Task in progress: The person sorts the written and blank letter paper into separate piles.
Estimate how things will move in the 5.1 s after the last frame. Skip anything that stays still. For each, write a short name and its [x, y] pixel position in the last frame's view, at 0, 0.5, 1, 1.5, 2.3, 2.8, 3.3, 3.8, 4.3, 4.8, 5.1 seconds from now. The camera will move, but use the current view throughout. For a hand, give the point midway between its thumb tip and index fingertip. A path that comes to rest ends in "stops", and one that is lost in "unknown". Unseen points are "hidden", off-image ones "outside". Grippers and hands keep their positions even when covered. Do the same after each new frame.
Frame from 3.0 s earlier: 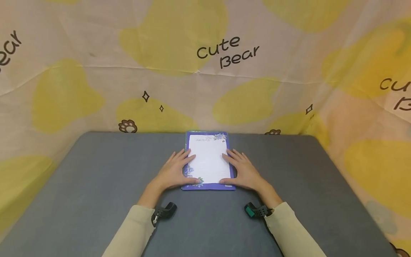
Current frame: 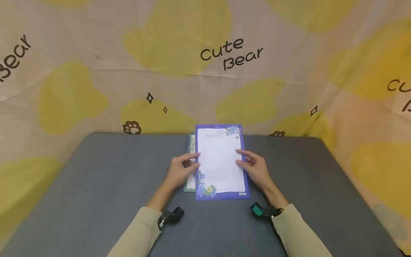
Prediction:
purple-bordered written letter paper: [220, 161] [220, 162] [221, 159] [239, 157] [259, 159] [261, 161] stops
left hand: [198, 161] [196, 161] [197, 156] [216, 152] [236, 153] [238, 156] [239, 158] [242, 158] [212, 150] [194, 157] [195, 160]
right hand: [235, 158] [233, 158] [238, 154] [257, 152] [276, 154] [277, 157] [277, 158] [277, 157] [260, 151] [226, 154] [222, 160]

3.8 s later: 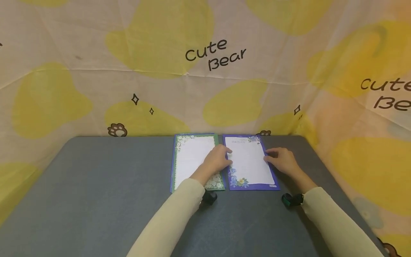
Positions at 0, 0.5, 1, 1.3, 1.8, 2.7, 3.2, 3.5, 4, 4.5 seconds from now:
left hand: [229, 157] [200, 150] [181, 158] [183, 160] [185, 165] [186, 165] [185, 163] [187, 164] [172, 149] [177, 152]
right hand: [264, 155] [246, 150] [213, 154] [210, 160] [206, 166] [206, 165] [215, 148] stops

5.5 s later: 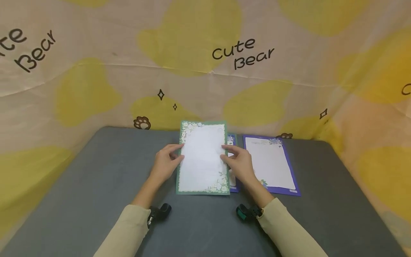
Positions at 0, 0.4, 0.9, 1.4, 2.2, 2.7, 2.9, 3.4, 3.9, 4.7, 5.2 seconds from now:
green-bordered blank letter paper: [203, 157] [183, 157] [168, 157] [164, 156] stops
purple-bordered written letter paper: [232, 176] [232, 176] [232, 176] [232, 176] [232, 176] [232, 176] [232, 176] [222, 160] stops
left hand: [181, 150] [161, 148] [146, 147] [144, 148] [145, 152] [182, 157] [196, 159] [205, 167] [206, 170] [205, 167] [205, 164]
right hand: [219, 152] [201, 153] [186, 153] [181, 154] [183, 153] [210, 164] [217, 165] [220, 168] [220, 169] [221, 169] [229, 159]

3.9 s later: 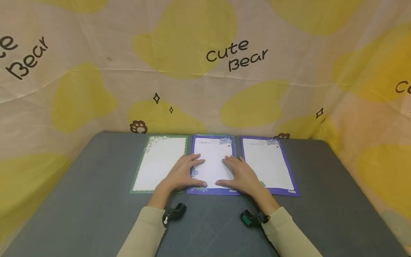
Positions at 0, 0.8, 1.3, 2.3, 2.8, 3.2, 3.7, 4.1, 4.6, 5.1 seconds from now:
purple-bordered written letter paper: [214, 165] [213, 165] [213, 165] [223, 164] [224, 161] [234, 160] [250, 156] [262, 155] [265, 159] [264, 164]
left hand: [203, 173] [203, 170] [202, 167] [207, 164] [206, 153] [215, 150] [229, 146] [240, 148] [243, 154] [242, 160]
right hand: [218, 171] [219, 171] [226, 160] [234, 152] [236, 151] [247, 148] [266, 145] [277, 146] [278, 152] [278, 157]

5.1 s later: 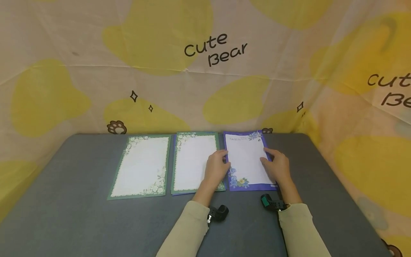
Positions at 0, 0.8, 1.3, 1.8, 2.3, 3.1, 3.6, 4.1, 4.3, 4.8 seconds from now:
green-bordered blank letter paper: [197, 161] [197, 161] [197, 161] [197, 161] [195, 166] [196, 165] [200, 163] [198, 158] [198, 158] [181, 161]
left hand: [226, 157] [230, 154] [197, 159] [188, 165] [188, 168] [185, 162] [183, 152] [182, 153] [181, 154] [163, 156]
right hand: [262, 153] [263, 154] [248, 149] [212, 158] [204, 168] [216, 150] [216, 150] [216, 150] [216, 151] [203, 155]

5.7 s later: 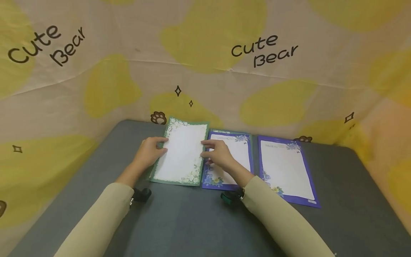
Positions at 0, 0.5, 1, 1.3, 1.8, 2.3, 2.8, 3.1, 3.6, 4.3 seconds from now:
purple-bordered written letter paper: [229, 158] [229, 158] [229, 158] [229, 158] [229, 158] [230, 160] [230, 161] [230, 163] [231, 165] [233, 167]
left hand: [164, 144] [163, 147] [166, 148] [204, 153] [223, 159] [221, 163] stops
right hand: [198, 149] [196, 152] [206, 150] [229, 157] [237, 160] [237, 167] [237, 165] [238, 165] [238, 167] [245, 155]

